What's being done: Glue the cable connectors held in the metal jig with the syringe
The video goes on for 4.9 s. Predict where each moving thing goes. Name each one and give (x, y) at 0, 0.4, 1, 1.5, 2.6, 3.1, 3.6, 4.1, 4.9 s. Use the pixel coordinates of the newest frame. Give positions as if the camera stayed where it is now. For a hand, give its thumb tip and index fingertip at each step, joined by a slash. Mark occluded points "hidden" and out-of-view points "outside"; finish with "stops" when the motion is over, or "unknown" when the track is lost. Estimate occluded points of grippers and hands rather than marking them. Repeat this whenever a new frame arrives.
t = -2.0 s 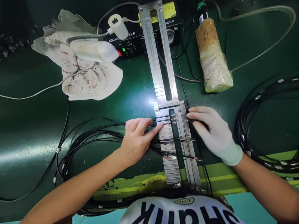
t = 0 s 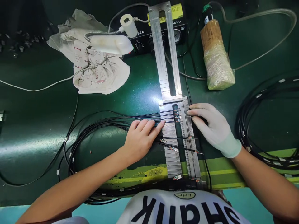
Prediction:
left hand: (154, 131)/(164, 123) (154, 136)/(160, 126) (165, 131)/(172, 127) (165, 131)/(172, 126) (160, 135)/(166, 131) (161, 134)/(168, 130) (161, 144)/(169, 134) (173, 149)/(176, 148) (162, 140)/(170, 135)

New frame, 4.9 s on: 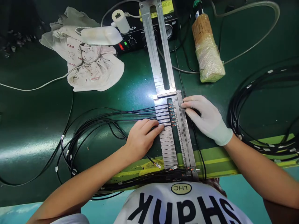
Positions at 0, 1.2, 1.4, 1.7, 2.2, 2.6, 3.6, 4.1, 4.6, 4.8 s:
bundle of black cables: (93, 123) (91, 122) (92, 122) (93, 122) (92, 123) (80, 135) stops
small bunch of black cables: (119, 184) (119, 184) (119, 184) (119, 184) (119, 184) (122, 189) (117, 185) (116, 186) (49, 210) (105, 196)
left hand: (157, 132)/(164, 127) (162, 134)/(169, 130) (162, 133)/(170, 129) (163, 134)/(171, 130) (163, 138)/(169, 130) (155, 196)/(150, 184) (138, 185)/(140, 176) (132, 189)/(137, 182) outside (138, 203)/(139, 186)

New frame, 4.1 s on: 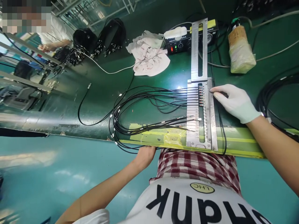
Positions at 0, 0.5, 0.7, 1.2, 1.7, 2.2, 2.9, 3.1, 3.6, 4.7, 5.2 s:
bundle of black cables: (133, 96) (133, 96) (133, 96) (133, 93) (141, 90) (141, 89) (137, 90) (139, 88) (142, 86) (136, 91) (142, 88)
small bunch of black cables: (138, 150) (112, 128) (138, 139) (147, 141) (147, 141) (147, 141) (147, 141) (147, 141) (150, 133) (150, 137) (150, 137)
left hand: (152, 150)/(156, 149) (128, 131)/(130, 127) (166, 139)/(169, 127) (166, 113)/(166, 115) (187, 105)/(195, 101) (184, 106)/(193, 102) (179, 107)/(179, 109) (184, 97)/(187, 97) (187, 111)/(188, 113) (171, 110)/(173, 106) (183, 103)/(191, 99)
right hand: (216, 95)/(212, 91) (217, 94)/(211, 91) (217, 93)/(211, 90) (215, 90)/(211, 89) (215, 89)/(211, 88) (207, 94)/(207, 88) (211, 86)/(209, 80) (212, 85)/(210, 81) (213, 85)/(208, 83) (208, 91)/(204, 90) (211, 86)/(207, 86)

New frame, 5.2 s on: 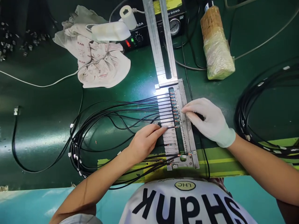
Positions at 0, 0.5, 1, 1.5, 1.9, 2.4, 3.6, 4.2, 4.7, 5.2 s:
bundle of black cables: (96, 116) (100, 112) (94, 119) (95, 119) (103, 114) (103, 114) (93, 126) (85, 132) (89, 125) (97, 120)
left hand: (157, 135)/(167, 129) (159, 132)/(168, 125) (157, 137)/(166, 128) (160, 139)/(168, 133) (164, 138)/(170, 136) (164, 134)/(171, 130) (159, 142)/(169, 132) (156, 143)/(164, 137) (167, 140)/(170, 134) (161, 140)/(169, 135)
right hand: (188, 114)/(183, 112) (186, 112)/(182, 105) (187, 112)/(182, 105) (187, 112)/(182, 105) (188, 111)/(183, 105) (188, 111)/(183, 105) (188, 113)/(183, 108) (188, 115)/(183, 110) (188, 112)/(182, 108) (188, 112)/(183, 107)

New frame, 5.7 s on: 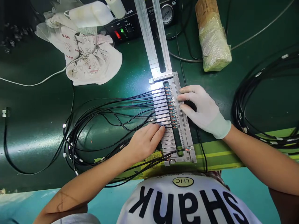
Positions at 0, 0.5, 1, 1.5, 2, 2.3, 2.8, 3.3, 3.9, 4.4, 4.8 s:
bundle of black cables: (90, 115) (96, 111) (80, 125) (63, 139) (68, 140) (72, 139) (75, 139) (75, 137) (68, 140) (58, 143) (54, 142)
left hand: (160, 135)/(167, 127) (153, 138)/(164, 129) (151, 137)/(157, 132) (178, 143)/(177, 136) (179, 142)/(175, 144) (178, 142)/(177, 137) (179, 146)/(174, 139) (181, 149)/(175, 139) (178, 152)/(174, 144) (171, 151)/(183, 147) (172, 152)/(184, 151)
right hand: (184, 105)/(178, 101) (184, 104)/(178, 100) (182, 116)/(179, 113) (178, 134)/(181, 135) (177, 137)/(179, 141) (178, 135)/(183, 142) (178, 137)/(183, 142) (178, 137)/(184, 142) (179, 137)/(181, 142) (181, 137)/(184, 146) (181, 136)/(183, 144)

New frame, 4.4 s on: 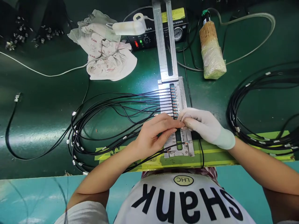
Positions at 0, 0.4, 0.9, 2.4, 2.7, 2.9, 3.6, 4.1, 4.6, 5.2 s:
bundle of black cables: (94, 108) (91, 107) (79, 114) (50, 139) (52, 137) (50, 137) (48, 136) (49, 133) (41, 135) (45, 135)
small bunch of black cables: (130, 167) (130, 167) (130, 167) (122, 179) (117, 181) (118, 180) (117, 182) (118, 183) (114, 187) (115, 186)
left hand: (175, 132)/(185, 127) (175, 132)/(185, 130) (175, 134)/(183, 127) (112, 170)/(118, 161) (60, 178)/(58, 169) (58, 175)/(56, 168) (49, 176)/(55, 167) (62, 170)/(58, 167) (56, 167)/(66, 158) (59, 164)/(67, 159)

